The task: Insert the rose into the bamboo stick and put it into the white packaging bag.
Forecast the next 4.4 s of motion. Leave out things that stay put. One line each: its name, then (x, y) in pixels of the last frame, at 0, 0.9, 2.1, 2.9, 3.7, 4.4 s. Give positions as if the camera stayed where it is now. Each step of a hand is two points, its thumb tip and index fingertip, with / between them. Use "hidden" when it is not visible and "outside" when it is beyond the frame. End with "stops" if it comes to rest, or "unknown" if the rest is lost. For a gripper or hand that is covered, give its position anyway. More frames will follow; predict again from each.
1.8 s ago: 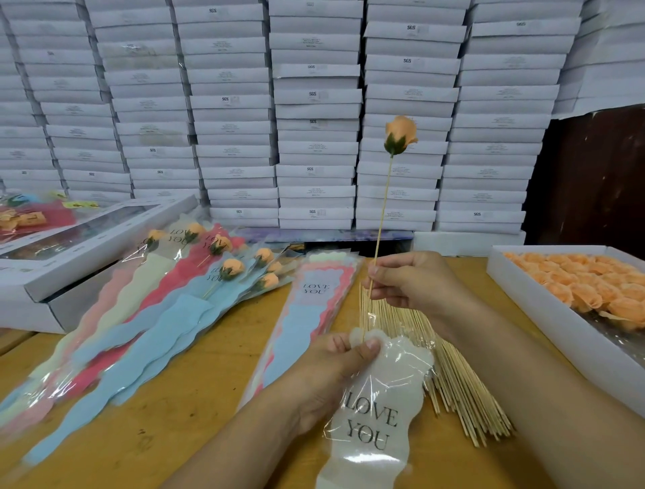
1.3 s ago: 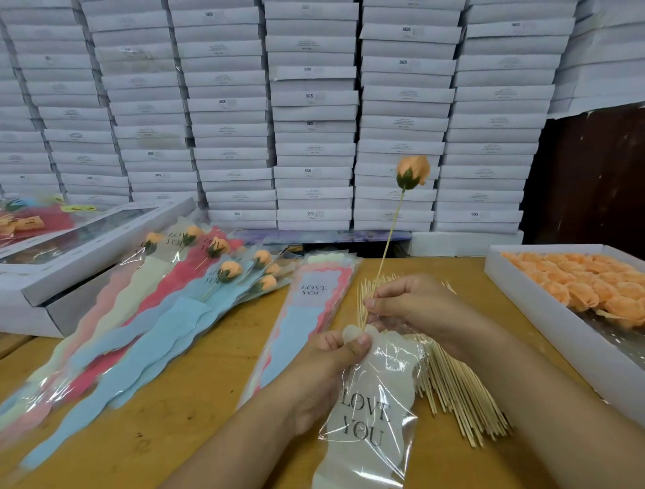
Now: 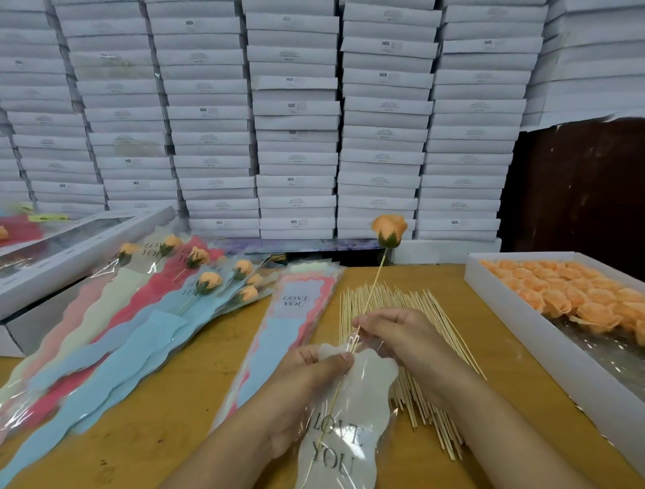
orange rose on bamboo stick: (389, 236) (381, 263) (357, 297) (352, 338) (347, 340) (331, 396)
white LOVE YOU packaging bag: (341, 466) (351, 476) (343, 473) (348, 472) (337, 473) (310, 470)
left hand: (355, 357)/(354, 373) (375, 381)/(373, 389) (357, 360)/(352, 372) (361, 370)/(361, 375) (347, 345)/(359, 363) (330, 340)/(337, 351)
right hand: (357, 318)/(349, 327) (373, 310)/(370, 284) (364, 311)/(344, 318) (358, 319)/(346, 312) (359, 316)/(338, 329) (335, 336)/(325, 328)

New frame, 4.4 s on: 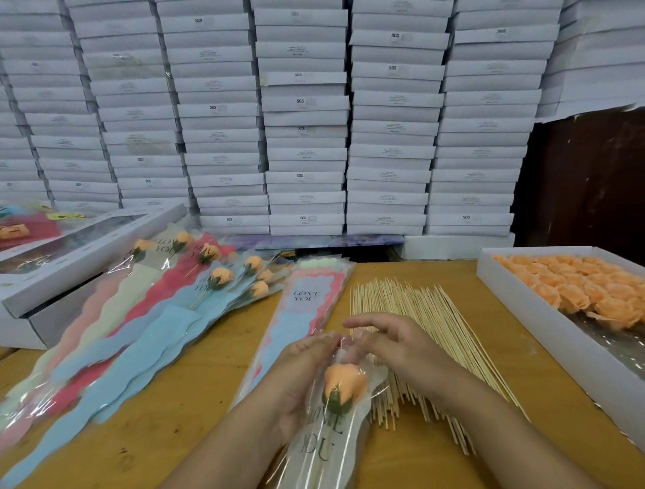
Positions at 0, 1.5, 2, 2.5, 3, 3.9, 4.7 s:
orange rose on bamboo stick: (343, 389) (395, 283) (360, 267) (406, 238) (353, 210) (226, 243) (225, 244)
white LOVE YOU packaging bag: (322, 462) (387, 391) (369, 377) (374, 350) (322, 304) (202, 295) (194, 304)
left hand: (342, 335)/(348, 346) (387, 396)/(395, 390) (380, 372)/(385, 368) (383, 378)/(378, 384) (328, 337)/(327, 341) (203, 332)/(197, 331) (327, 357)/(326, 335)
right hand: (346, 330)/(336, 322) (387, 306)/(391, 290) (364, 333)/(352, 328) (381, 321)/(372, 314) (399, 300)/(392, 298) (401, 309)/(391, 300) (397, 322)/(384, 311)

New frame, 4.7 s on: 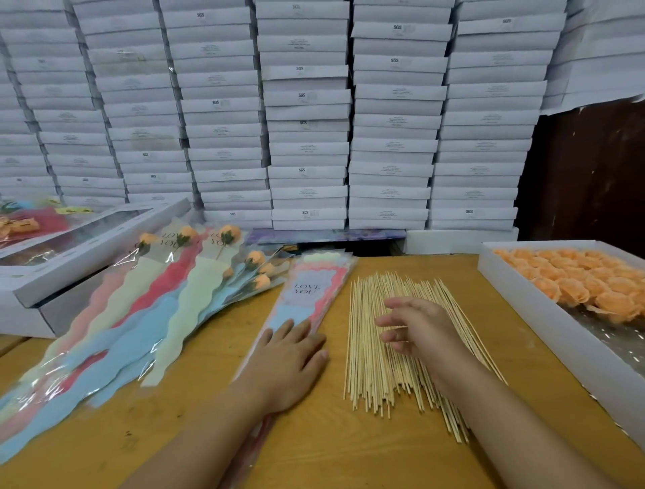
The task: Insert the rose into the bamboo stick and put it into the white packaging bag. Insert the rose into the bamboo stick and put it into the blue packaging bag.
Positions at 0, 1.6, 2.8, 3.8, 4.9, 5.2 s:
orange rose head: hidden hidden (314, 320) (277, 298) (238, 295) (238, 295)
bamboo stick: hidden hidden hidden (387, 308) (344, 327) (346, 329)

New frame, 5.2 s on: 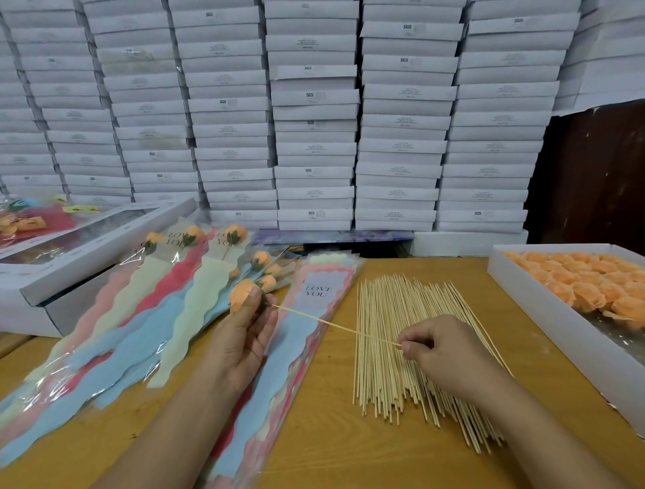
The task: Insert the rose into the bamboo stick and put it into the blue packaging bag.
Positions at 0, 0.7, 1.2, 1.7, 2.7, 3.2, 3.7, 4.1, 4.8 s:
orange rose head: (246, 296) (248, 297) (246, 298) (248, 299) (248, 292) (333, 171) (338, 169) (340, 183) (322, 192)
bamboo stick: (355, 332) (354, 332) (353, 333) (354, 331) (350, 337) (384, 275) (389, 276) (396, 300) (381, 309)
blue LOVE YOU packaging bag: (284, 351) (284, 351) (284, 351) (284, 351) (284, 351) (282, 353) (272, 348) (304, 361) (301, 369)
left hand: (261, 291)/(267, 293) (264, 293)/(270, 292) (262, 294)/(267, 294) (264, 295)/(270, 294) (262, 288)/(271, 290) (289, 339)/(265, 325) (263, 321)/(262, 336) (302, 333)/(299, 339) (294, 332)/(288, 346)
right hand: (400, 340)/(390, 340) (400, 340)/(390, 340) (386, 344)/(390, 346) (391, 336)/(392, 357) (380, 345)/(387, 373) (399, 323)/(388, 319) (402, 320)/(392, 316) (398, 322)/(385, 320) (383, 334)/(373, 331)

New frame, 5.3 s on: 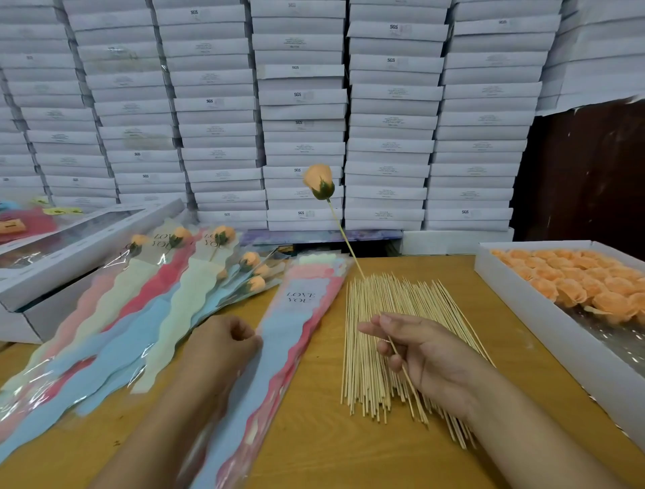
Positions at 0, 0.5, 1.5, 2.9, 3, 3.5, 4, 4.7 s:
orange rose head: (319, 181) (299, 193) (275, 159) (353, 141) (377, 131) (418, 150) (395, 92) (358, 172)
bamboo stick: (375, 302) (361, 321) (353, 301) (377, 278) (391, 273) (401, 280) (370, 222) (344, 295)
blue LOVE YOU packaging bag: (266, 363) (321, 381) (328, 423) (316, 444) (313, 447) (305, 455) (305, 455) (311, 457)
left hand: (258, 336)/(254, 345) (311, 349)/(303, 352) (324, 344)/(322, 348) (322, 332)/(322, 352) (326, 341)/(308, 357) (341, 372)/(334, 363) (341, 368)/(337, 361) (348, 360)/(340, 361)
right hand: (378, 327)/(365, 322) (364, 341)/(352, 336) (364, 338)/(351, 341) (378, 314)/(364, 308) (388, 305)/(376, 299) (393, 289)/(387, 280) (355, 242)/(354, 238) (333, 305)/(333, 299)

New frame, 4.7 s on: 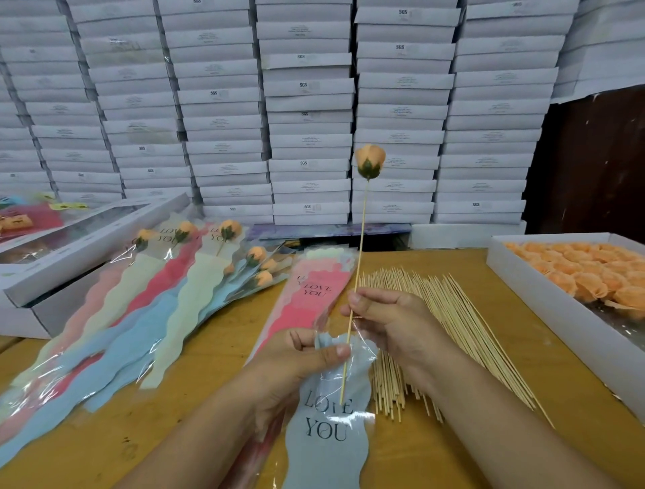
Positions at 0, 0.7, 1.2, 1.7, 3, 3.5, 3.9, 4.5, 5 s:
orange rose head: (370, 161) (387, 151) (390, 167) (395, 174) (387, 163) (387, 162) (405, 159) (435, 152) (452, 94)
bamboo stick: (356, 289) (358, 285) (358, 295) (358, 300) (363, 296) (365, 295) (372, 288) (386, 265) (391, 211)
blue LOVE YOU packaging bag: (324, 457) (324, 457) (328, 461) (329, 462) (338, 459) (346, 460) (338, 451) stops
left hand: (362, 357)/(352, 357) (356, 354)/(343, 359) (354, 352)/(355, 356) (353, 349)/(356, 356) (349, 334)/(337, 287) (347, 336)/(334, 318) (347, 350)/(359, 345) (349, 356)/(351, 334) (353, 358)/(352, 334)
right hand: (344, 300)/(344, 293) (343, 305)/(341, 296) (346, 309)/(343, 309) (346, 309)/(344, 315) (348, 308)/(346, 313) (349, 308)/(348, 309) (357, 299)/(354, 305) (376, 273)/(374, 274) (379, 230)/(375, 231)

